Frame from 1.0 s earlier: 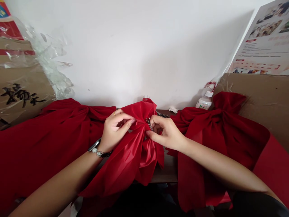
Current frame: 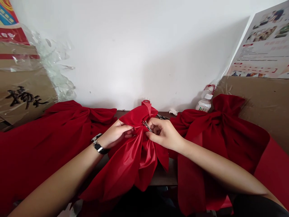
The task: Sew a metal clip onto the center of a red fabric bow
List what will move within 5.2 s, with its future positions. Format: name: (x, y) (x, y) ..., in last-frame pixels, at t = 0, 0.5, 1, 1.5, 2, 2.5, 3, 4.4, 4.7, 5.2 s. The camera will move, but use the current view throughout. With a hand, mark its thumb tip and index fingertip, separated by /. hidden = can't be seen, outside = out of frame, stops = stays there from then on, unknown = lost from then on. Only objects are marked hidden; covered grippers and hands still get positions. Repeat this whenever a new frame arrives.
red fabric bow: (135, 148) (135, 148) (134, 149) (135, 149) (136, 148) (135, 152) (135, 154) (136, 156) (136, 156) (135, 153)
left hand: (135, 126)/(134, 128) (136, 122)/(136, 123) (132, 123)/(135, 127) (132, 124)/(135, 127) (131, 123)/(134, 126) (131, 123)/(134, 127) (129, 123)/(132, 128) (132, 125)/(136, 128) stops
right hand: (147, 134)/(151, 133) (147, 134)/(151, 134) (146, 135)/(149, 136) (148, 134)/(150, 136) (149, 133)/(151, 135) (148, 137)/(152, 138) (148, 139)/(155, 139) (147, 137)/(151, 139) stops

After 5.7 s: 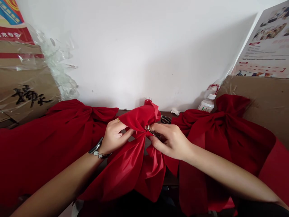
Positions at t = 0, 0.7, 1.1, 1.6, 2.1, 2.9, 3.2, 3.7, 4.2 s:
silver metal clip: (151, 131) (150, 131) (149, 132) (151, 124) (150, 123) (149, 127) (154, 135) (153, 136) (152, 131)
needle with red thread: hidden hidden hidden hidden hidden hidden hidden (148, 130) (207, 140)
left hand: (133, 125)/(137, 127) (135, 126)/(138, 130) (134, 126)/(139, 129) (138, 123)/(139, 121) (140, 122)/(142, 125) (146, 125)/(143, 129) (147, 126)/(145, 128) (148, 127)/(148, 125) (145, 123)/(145, 120)
right hand: (154, 137)/(153, 140) (152, 139)/(156, 141) (151, 141)/(157, 142) (151, 132)/(153, 134) (152, 131)/(153, 132) (149, 131)/(149, 127) (152, 131)/(148, 131) (154, 136)/(148, 139) unknown

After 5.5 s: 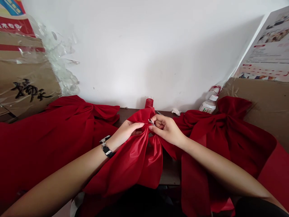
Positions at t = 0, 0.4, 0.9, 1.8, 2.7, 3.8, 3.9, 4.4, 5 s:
needle with red thread: hidden hidden (231, 130) (151, 125) (152, 127) (152, 128) (152, 129) (154, 127) (155, 127)
left hand: (147, 123)/(148, 125) (148, 125)/(149, 123) (147, 122)/(146, 122) (147, 125)/(146, 124) (150, 129)/(149, 124) (145, 122)/(140, 132) (146, 122)/(141, 132) (150, 127)/(149, 123) (150, 130)/(149, 125)
right hand: (148, 129)/(152, 127) (154, 122)/(152, 119) unknown

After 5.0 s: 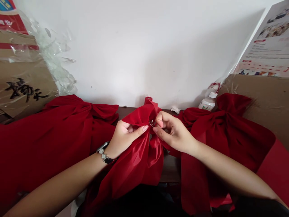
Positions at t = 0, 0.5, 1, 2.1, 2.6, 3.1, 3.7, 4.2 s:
silver metal clip: (152, 123) (152, 125) (154, 130) (151, 131) (151, 131) (152, 132) (150, 136) hidden
needle with red thread: (154, 125) (151, 128) (152, 129) (151, 135) (151, 135) (151, 135) (149, 138) (149, 140)
left hand: (149, 128)/(148, 123) (148, 125)/(148, 117) (142, 120)/(142, 126) (140, 120)/(139, 123) (145, 125)/(145, 123) (148, 127)/(148, 126) (146, 128)/(144, 122) (145, 129)/(142, 130)
right hand: (155, 129)/(163, 129) (150, 137)/(152, 122) (151, 138)/(153, 127) (150, 144)/(153, 131) (149, 143)/(154, 131) (150, 142)/(156, 133) (149, 145)/(153, 137) (148, 147)/(152, 139)

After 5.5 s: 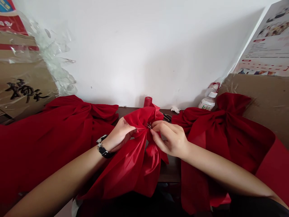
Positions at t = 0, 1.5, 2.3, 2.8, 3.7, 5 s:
red fabric bow: (138, 151) (141, 151) (139, 150) (138, 149) (141, 146) (142, 147)
silver metal clip: (150, 127) (156, 136) (155, 132) (152, 129) (152, 127) hidden
needle with red thread: (149, 128) (126, 113) (101, 93) (95, 92) (154, 100) (157, 107)
left hand: (142, 126)/(141, 122) (129, 113)/(126, 116) (102, 93)/(102, 95) (97, 88)/(96, 93) (155, 95)/(152, 99) (147, 119)/(141, 119)
right hand: (154, 132)/(155, 136) (153, 126)/(155, 129) (154, 124)/(153, 124) (150, 132)/(153, 124) (158, 109)/(155, 111) (160, 105)/(160, 111)

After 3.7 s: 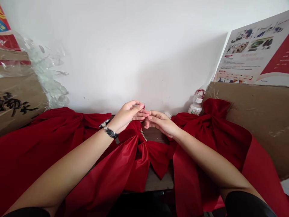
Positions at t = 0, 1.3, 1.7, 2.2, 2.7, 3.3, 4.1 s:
red fabric bow: (133, 154) (135, 156) (136, 161) (133, 160) (133, 163) (133, 160) (133, 160)
silver metal clip: (144, 135) hidden hidden (149, 138) (147, 137) (147, 136) hidden
needle with red thread: (144, 108) (148, 115) (149, 114) (152, 111) (151, 114) (145, 107) (143, 105)
left hand: (145, 105)/(143, 108) (141, 126)/(135, 128) (144, 132)/(143, 133) (146, 134)/(144, 135) (147, 136)/(143, 135) (147, 134)/(144, 134) (148, 134)/(144, 134)
right hand: (148, 118)/(146, 119) (150, 113)/(151, 118) (151, 113)/(151, 118) (153, 112)/(152, 116) (153, 112)/(150, 116) (148, 112)/(149, 114) (145, 108)/(144, 110)

